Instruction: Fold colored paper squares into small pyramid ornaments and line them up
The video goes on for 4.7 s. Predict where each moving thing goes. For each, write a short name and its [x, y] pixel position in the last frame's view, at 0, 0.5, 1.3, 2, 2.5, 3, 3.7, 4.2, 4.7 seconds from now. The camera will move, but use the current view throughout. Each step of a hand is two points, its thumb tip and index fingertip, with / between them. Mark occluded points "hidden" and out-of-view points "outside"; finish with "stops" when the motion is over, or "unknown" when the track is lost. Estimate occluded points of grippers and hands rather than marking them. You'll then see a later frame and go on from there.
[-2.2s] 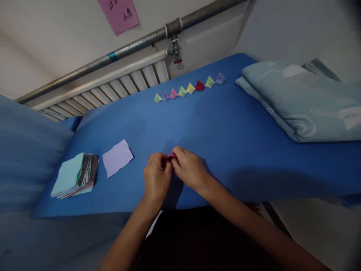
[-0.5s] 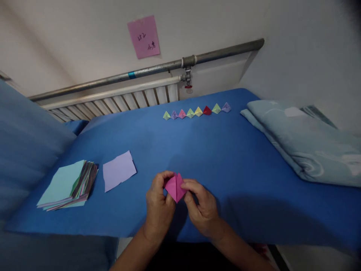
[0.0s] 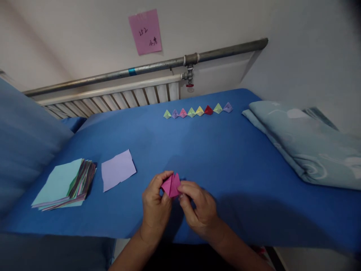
folded magenta origami paper: [171, 185] [171, 184] [175, 185] [178, 188] [174, 193] [175, 201] [178, 214] [180, 217] [181, 204]
left hand: [169, 184]/[173, 174] [170, 181]/[173, 175] [168, 187]/[166, 188] [170, 193]/[176, 190] [173, 192]/[167, 186] [173, 197]/[175, 198] [175, 208]/[178, 209] [178, 208]/[179, 211] [182, 210]/[181, 212]
right hand: [184, 194]/[176, 188] [181, 191]/[173, 183] [185, 186]/[178, 181] [186, 187]/[180, 190] [181, 186]/[181, 184] [180, 196]/[178, 198] [180, 203]/[181, 211] [179, 202]/[178, 206] [182, 190]/[183, 195]

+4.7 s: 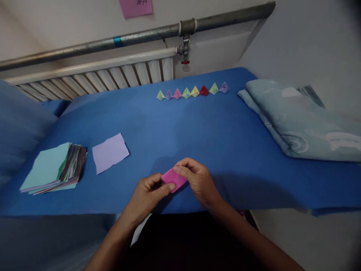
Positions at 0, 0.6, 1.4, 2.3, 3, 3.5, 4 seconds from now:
folded magenta origami paper: [174, 179] [172, 174] [171, 175] [171, 178] [170, 182] [166, 174] [169, 177]
left hand: [175, 184]/[174, 187] [175, 182]/[176, 191] [172, 183]/[169, 196] [172, 186]/[167, 199] [169, 178]/[168, 185] [164, 170]/[161, 179] [166, 171]/[164, 180]
right hand: [175, 167]/[176, 171] [174, 163]/[174, 171] [171, 165]/[168, 167] [172, 165]/[177, 176] [168, 167]/[171, 177] [172, 171]/[176, 180] [171, 171]/[172, 172]

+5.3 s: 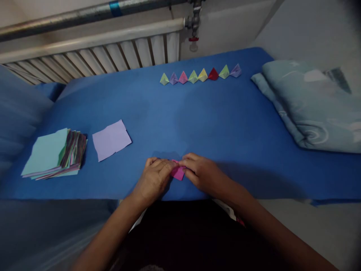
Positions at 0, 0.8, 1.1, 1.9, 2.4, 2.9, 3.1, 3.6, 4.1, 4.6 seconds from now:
folded magenta origami paper: [178, 171] [178, 170] [178, 169] [177, 169] [177, 170] [178, 170] [178, 169] [177, 169] [177, 171] [180, 158]
left hand: [172, 170]/[179, 165] [173, 177]/[177, 169] [172, 174]/[179, 168] [172, 168]/[172, 170] [172, 164]/[169, 168] [173, 165]/[168, 168] [172, 166]/[166, 168] [172, 163]/[179, 158] [170, 166]/[173, 166] [178, 160]/[170, 163]
right hand: [185, 169]/[178, 171] [184, 174]/[178, 172] [185, 172]/[180, 173] [183, 165]/[182, 168] [182, 164]/[183, 167] [183, 163]/[183, 165] [184, 163]/[187, 165] [189, 162]/[187, 162] [191, 161]/[190, 160] [181, 163]/[180, 159]

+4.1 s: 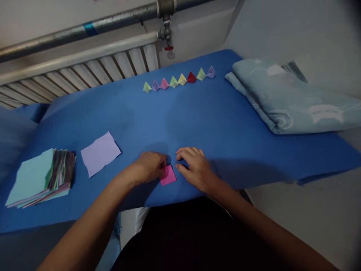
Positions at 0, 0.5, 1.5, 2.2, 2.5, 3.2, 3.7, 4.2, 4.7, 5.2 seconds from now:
folded magenta origami paper: [168, 175] [166, 161] [166, 166] [169, 173] [168, 172] [167, 171] [168, 168] stops
left hand: [161, 171]/[163, 170] [165, 164]/[158, 167] [166, 168]/[165, 168] [163, 178]/[169, 174] [164, 178]/[170, 175] [163, 178]/[168, 175] [164, 174]/[165, 174] [165, 170]/[163, 172] [164, 169]/[160, 173] [163, 172]/[167, 166]
right hand: [179, 162]/[177, 162] [167, 166]/[166, 162] [170, 166]/[166, 168] [173, 176]/[167, 172] [174, 176]/[169, 173] [176, 174]/[170, 174] [173, 169]/[173, 171] [173, 167]/[174, 169] stops

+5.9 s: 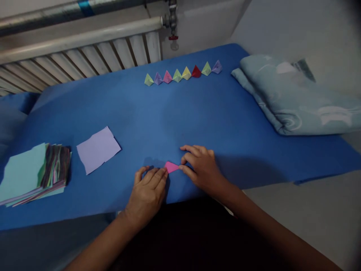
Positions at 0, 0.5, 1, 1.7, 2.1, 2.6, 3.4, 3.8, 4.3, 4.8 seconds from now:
folded magenta origami paper: [171, 167] [175, 167] [175, 167] [173, 158] [172, 153] [170, 155] [171, 160] [168, 164] [175, 163] [175, 165]
left hand: [163, 180]/[171, 173] [173, 168]/[170, 169] [172, 167]/[172, 167] [171, 161]/[170, 167] [169, 157]/[168, 157] [168, 156]/[167, 151] [167, 159]/[166, 155] [171, 164]/[161, 156] [176, 168]/[174, 175] [175, 170]/[170, 180]
right hand: [181, 165]/[182, 164] [186, 163]/[185, 162] [186, 165]/[186, 164] [174, 161]/[175, 163] [174, 155]/[172, 154] [175, 157]/[171, 157] [178, 161]/[169, 161] [177, 157]/[171, 159] [175, 155]/[174, 159] [173, 154]/[176, 161]

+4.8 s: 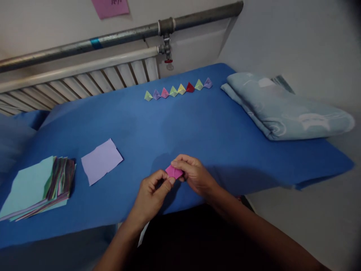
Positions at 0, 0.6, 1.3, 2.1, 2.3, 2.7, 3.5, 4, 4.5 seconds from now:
folded magenta origami paper: [174, 172] [173, 174] [169, 183] stops
left hand: [173, 177]/[170, 187] [172, 178]/[169, 186] [162, 180]/[168, 181] [167, 185]/[169, 181] [167, 185]/[169, 181] [166, 182]/[167, 180] [166, 176]/[165, 180] [165, 176]/[162, 182] [163, 179]/[156, 181]
right hand: [171, 161]/[175, 169] [172, 166]/[173, 172] [169, 174]/[171, 180] [175, 183]/[172, 184] [175, 182]/[173, 184] [175, 177]/[175, 181] [173, 173]/[175, 177] [169, 174]/[174, 177] [172, 174]/[175, 175]

